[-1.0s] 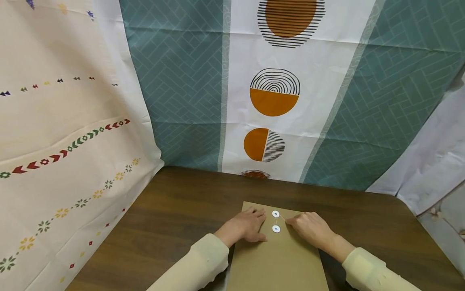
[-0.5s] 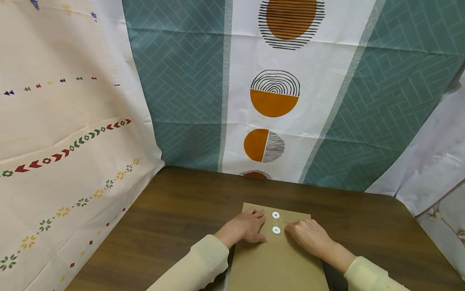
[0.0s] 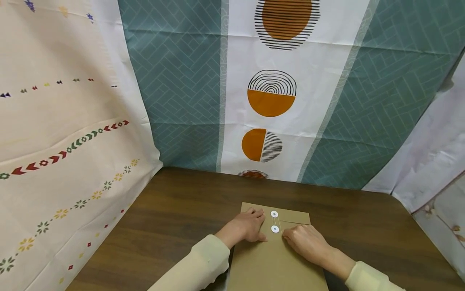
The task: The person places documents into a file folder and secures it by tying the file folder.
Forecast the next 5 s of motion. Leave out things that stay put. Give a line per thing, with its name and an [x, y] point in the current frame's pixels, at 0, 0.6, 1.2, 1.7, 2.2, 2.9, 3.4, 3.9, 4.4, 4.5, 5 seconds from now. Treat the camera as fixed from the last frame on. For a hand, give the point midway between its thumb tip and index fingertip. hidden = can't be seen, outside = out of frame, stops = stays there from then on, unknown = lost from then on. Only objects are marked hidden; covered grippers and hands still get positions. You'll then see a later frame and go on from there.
right hand: [286, 240] [282, 242] [271, 239] [269, 233] [268, 228] [271, 222] [274, 224] [279, 227] [281, 226] stops

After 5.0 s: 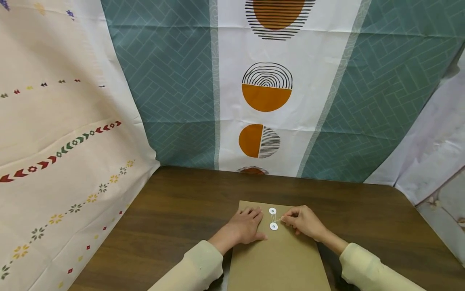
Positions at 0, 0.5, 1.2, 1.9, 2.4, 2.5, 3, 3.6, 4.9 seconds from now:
right hand: [281, 221] [284, 225] [280, 238] [274, 239] [273, 244] [273, 246] [273, 253] [274, 259] unknown

